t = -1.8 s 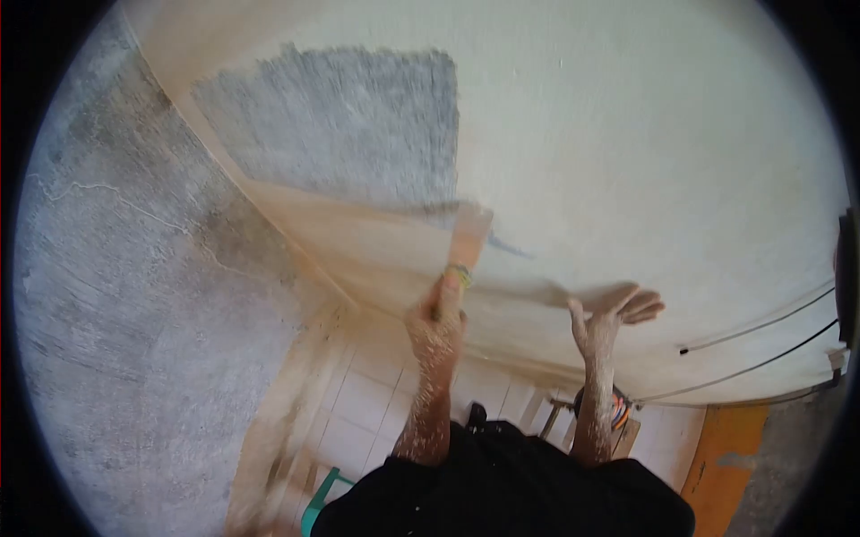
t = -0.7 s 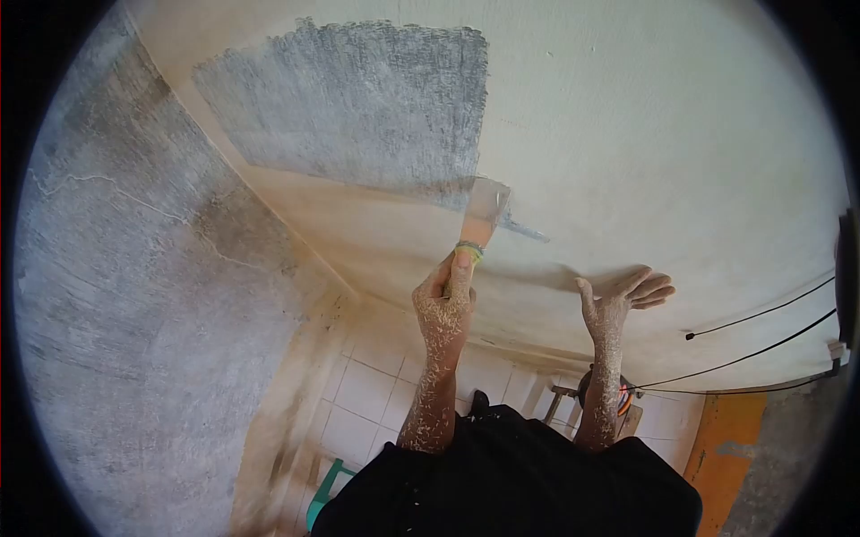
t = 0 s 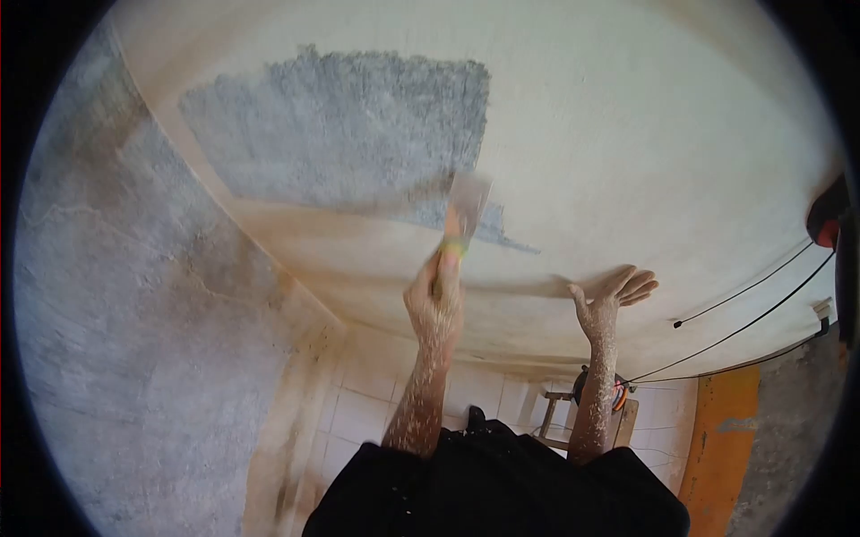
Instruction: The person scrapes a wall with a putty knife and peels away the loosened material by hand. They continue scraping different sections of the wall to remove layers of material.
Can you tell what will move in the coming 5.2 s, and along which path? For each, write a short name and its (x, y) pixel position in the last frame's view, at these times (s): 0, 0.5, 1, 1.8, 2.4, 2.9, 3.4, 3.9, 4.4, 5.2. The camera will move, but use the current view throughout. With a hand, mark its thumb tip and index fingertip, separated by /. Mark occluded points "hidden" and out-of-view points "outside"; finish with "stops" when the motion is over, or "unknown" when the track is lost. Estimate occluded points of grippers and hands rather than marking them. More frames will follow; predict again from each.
putty knife with yellow-green handle: (457, 236) (472, 289) (481, 272) (484, 274) (480, 265) (490, 265) (490, 263) (487, 290) (492, 282) (493, 284)
left hand: (450, 258)/(452, 251) (468, 304)/(466, 305) (480, 288)/(476, 284) (483, 290)/(480, 289) (478, 288)/(474, 287) (485, 285)/(487, 290) (487, 280)/(496, 294) (488, 297)/(488, 300) stops

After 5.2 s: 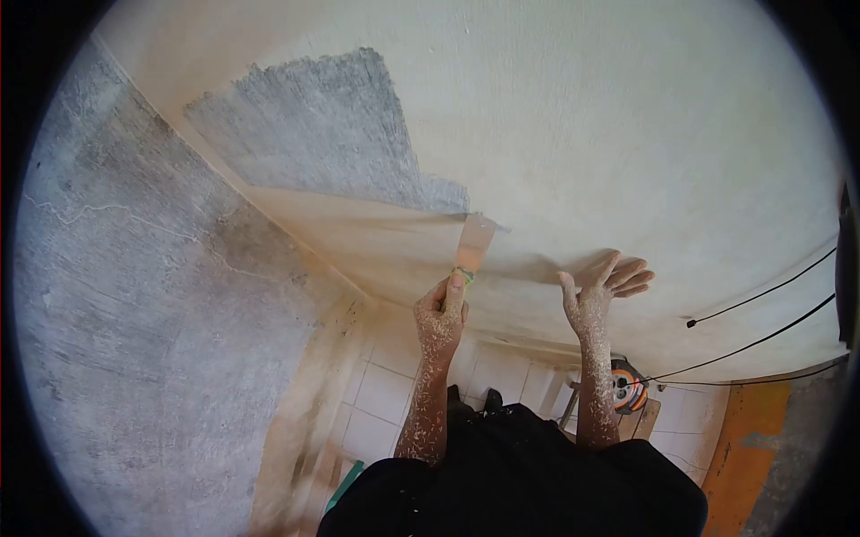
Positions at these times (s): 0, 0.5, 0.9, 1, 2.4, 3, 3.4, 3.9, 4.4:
putty knife with yellow-green handle: (465, 264) (468, 266) (469, 267) (472, 264) (487, 269) (476, 270) (467, 269) (468, 253) (464, 261)
left hand: (458, 276)/(469, 279) (460, 273)/(473, 284) (464, 276)/(475, 286) (464, 273)/(475, 283) (324, 196)/(332, 195) (328, 197)/(339, 193) (327, 199)/(338, 198) stops
right hand: (559, 274)/(618, 252) (552, 278)/(611, 250) (553, 277)/(612, 251) (553, 278)/(610, 250) (470, 276)/(460, 291) (466, 273)/(449, 293) (457, 275)/(440, 304) (461, 257)/(443, 292) (458, 266)/(440, 295)

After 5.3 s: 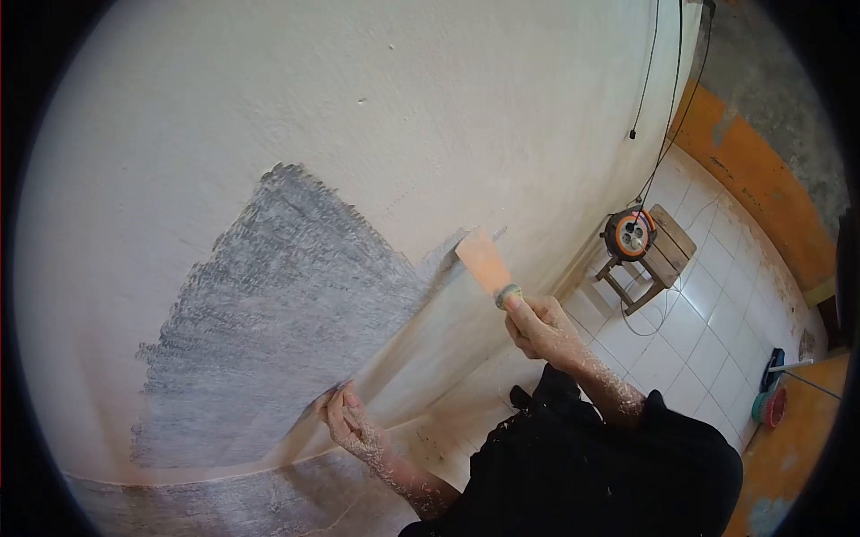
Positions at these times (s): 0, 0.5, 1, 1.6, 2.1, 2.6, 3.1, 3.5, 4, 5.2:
putty knife with yellow-green handle: (503, 289) (506, 293) (509, 277) (512, 273) (516, 285) (519, 285) (516, 283) (515, 280) (518, 274) (512, 266)
left hand: (350, 395)/(349, 384) (350, 395)/(350, 385) (353, 370)/(346, 361) (355, 369)/(350, 360) (357, 372)/(349, 361) (357, 371)/(350, 361) (354, 366)/(349, 362) (359, 369)/(354, 363) (368, 366)/(361, 357) (361, 371)/(352, 362)
right hand: (508, 297)/(522, 338) (511, 301)/(523, 339) (517, 289)/(526, 322) (512, 281)/(530, 316) (515, 290)/(528, 321) (520, 287)/(535, 320) (519, 284)/(541, 315) (521, 282)/(545, 318) (525, 276)/(546, 316) (518, 266)/(548, 309)

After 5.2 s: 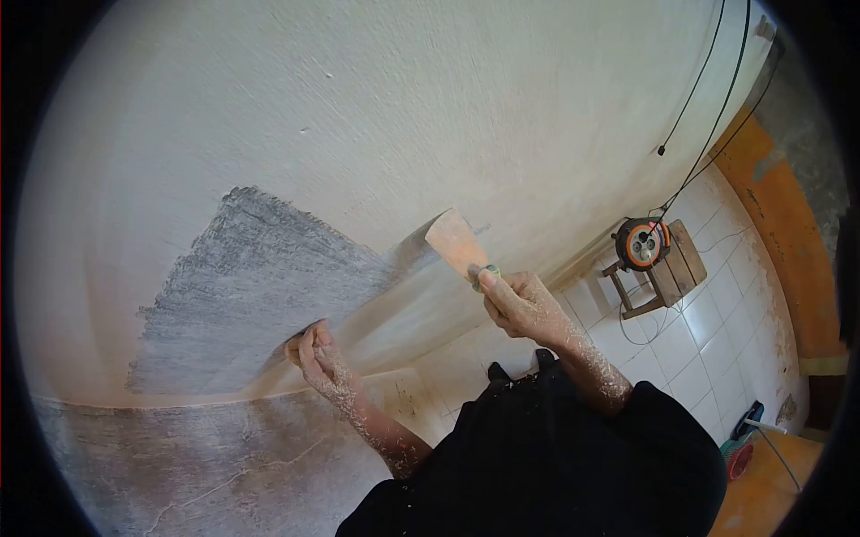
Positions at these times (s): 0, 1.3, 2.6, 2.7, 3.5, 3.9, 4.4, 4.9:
putty knife with yellow-green handle: (480, 270) (485, 277) (484, 272) (488, 277) (471, 246) (496, 288) (491, 278) (482, 253)
right hand: (483, 274)/(507, 319) (481, 286)/(499, 327) (480, 278)/(502, 320) (485, 280)/(504, 320) (471, 257)/(496, 310) (498, 292)/(513, 331) (491, 279)/(507, 315) (484, 267)/(503, 304)

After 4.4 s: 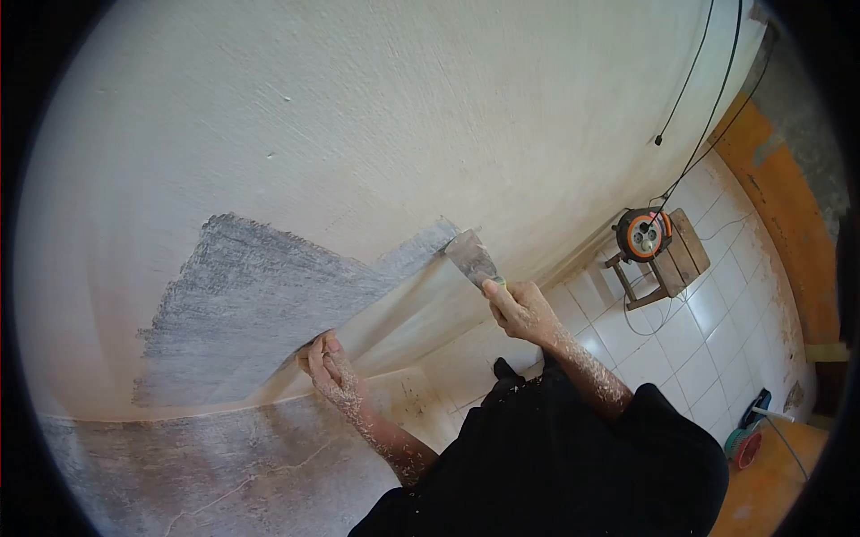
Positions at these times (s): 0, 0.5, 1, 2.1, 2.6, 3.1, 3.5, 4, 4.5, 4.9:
putty knife with yellow-green handle: (489, 279) (478, 256) (490, 281) (480, 289) (482, 287) (482, 283) (486, 286) (483, 280) (484, 280) (479, 286)
left hand: (333, 341)/(329, 333) (328, 343)/(322, 335) (487, 314)/(491, 296) (490, 300)/(468, 290) (492, 300)/(469, 290) (491, 294)/(468, 282) (493, 295)/(475, 286) (490, 293)/(481, 278) (490, 301)/(489, 287) (487, 302)/(476, 290)
right hand: (489, 281)/(507, 316) (480, 270)/(502, 306) (491, 286)/(503, 316) (581, 169)/(594, 128) (586, 165)/(597, 128) (577, 173)/(595, 132) (566, 189)/(587, 137) (567, 199)/(588, 139) (565, 197)/(591, 137) unknown

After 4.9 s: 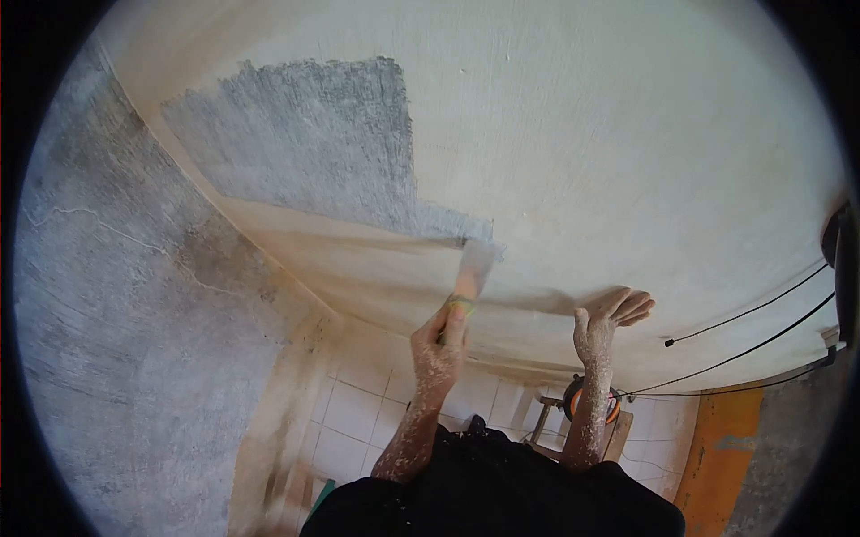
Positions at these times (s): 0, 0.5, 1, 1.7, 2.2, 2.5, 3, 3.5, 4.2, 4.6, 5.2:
putty knife with yellow-green handle: (464, 295) (466, 299) (484, 274) (462, 298) (472, 283) (475, 285) (470, 289) (475, 294) stops
left hand: (458, 309)/(458, 297) (465, 309)/(469, 300) (477, 287)/(482, 280) (462, 307)/(466, 299) (468, 295)/(470, 280) (468, 299)/(473, 288) (468, 303)/(467, 289) (475, 304)/(481, 303) (475, 305)/(483, 300) (472, 306)/(481, 315) (473, 306)/(479, 302)

